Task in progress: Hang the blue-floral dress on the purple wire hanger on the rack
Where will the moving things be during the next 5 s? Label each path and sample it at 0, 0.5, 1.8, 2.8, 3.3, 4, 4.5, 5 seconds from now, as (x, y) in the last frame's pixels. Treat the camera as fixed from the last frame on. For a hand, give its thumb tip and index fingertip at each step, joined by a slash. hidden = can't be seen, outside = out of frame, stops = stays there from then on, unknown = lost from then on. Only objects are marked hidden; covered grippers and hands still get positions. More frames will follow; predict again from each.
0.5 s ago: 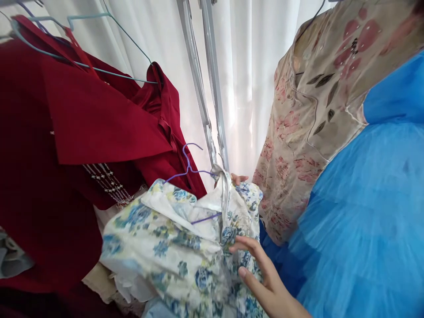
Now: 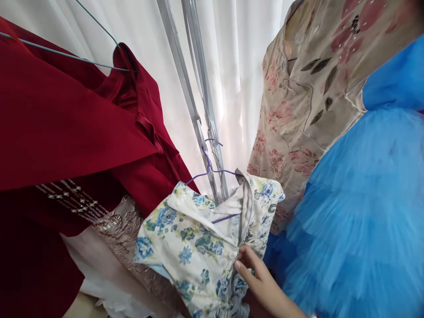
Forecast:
blue-floral white dress: (209, 243) (207, 231) (227, 225) (217, 220) (229, 222) (247, 283) (257, 244) (226, 240)
right hand: (238, 263)/(235, 260) (228, 239)/(229, 250) (242, 238)/(246, 251) (221, 193)/(227, 202) (228, 242)/(235, 249) (249, 271)/(253, 271) (282, 179)/(286, 188) (260, 159)/(259, 168)

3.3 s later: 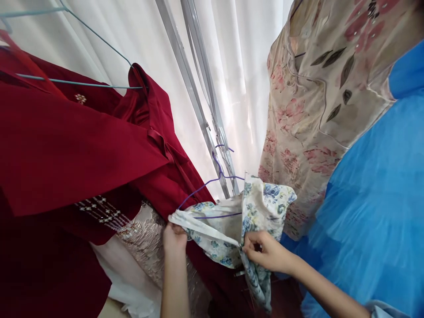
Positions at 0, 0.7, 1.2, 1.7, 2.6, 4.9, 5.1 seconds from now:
blue-floral white dress: (245, 228) (269, 294) (277, 251) (243, 247) (243, 233) (226, 236) (227, 235)
right hand: (246, 249)/(253, 256) (270, 280)/(275, 281) (299, 180)/(304, 190) (272, 160)/(272, 170) (271, 183)/(263, 183) (244, 252)/(244, 250) (241, 244)/(243, 249)

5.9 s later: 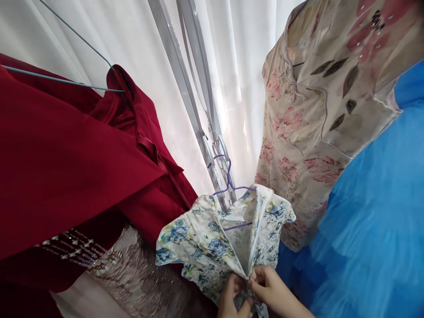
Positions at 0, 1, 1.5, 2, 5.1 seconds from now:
blue-floral white dress: (225, 247) (240, 251) (240, 249) (235, 247) (287, 312)
left hand: (252, 296)/(247, 284) (265, 303)/(263, 297) (267, 303)/(271, 308) (259, 294)/(264, 302) (244, 307)/outside
right hand: (248, 284)/(253, 288) (264, 304)/(274, 305) (274, 303)/(282, 309) (267, 290)/(272, 296) (323, 315)/(307, 304)

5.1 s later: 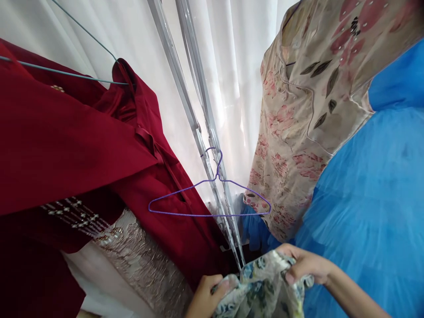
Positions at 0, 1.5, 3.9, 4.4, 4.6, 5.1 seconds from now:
blue-floral white dress: (262, 287) (223, 227) hidden (217, 248) (217, 254) (226, 244)
left hand: (227, 283)/(224, 294) (158, 217)/(165, 214) unknown
right hand: (289, 287)/(278, 279) (250, 190)/(255, 191) unknown

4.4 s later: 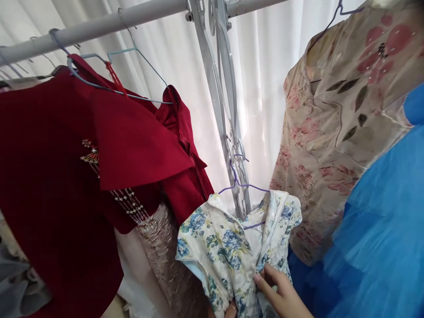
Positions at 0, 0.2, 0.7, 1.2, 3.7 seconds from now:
blue-floral white dress: (238, 252) (239, 257) (248, 248) (247, 246) (267, 266)
right hand: (255, 274)/(262, 288) (256, 277)/(267, 295) (264, 301)/outside (247, 202)/(253, 209) (296, 254)/(287, 248)

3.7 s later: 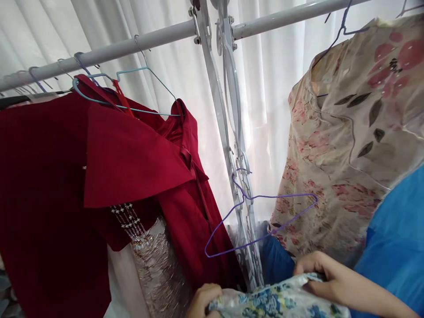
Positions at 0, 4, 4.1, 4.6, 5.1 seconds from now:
blue-floral white dress: (275, 302) (238, 277) (241, 278) (245, 270) (247, 264)
right hand: (310, 291)/(298, 281) (279, 317)/(270, 309) (274, 311)/(266, 306) (262, 312)/outside (254, 310)/outside

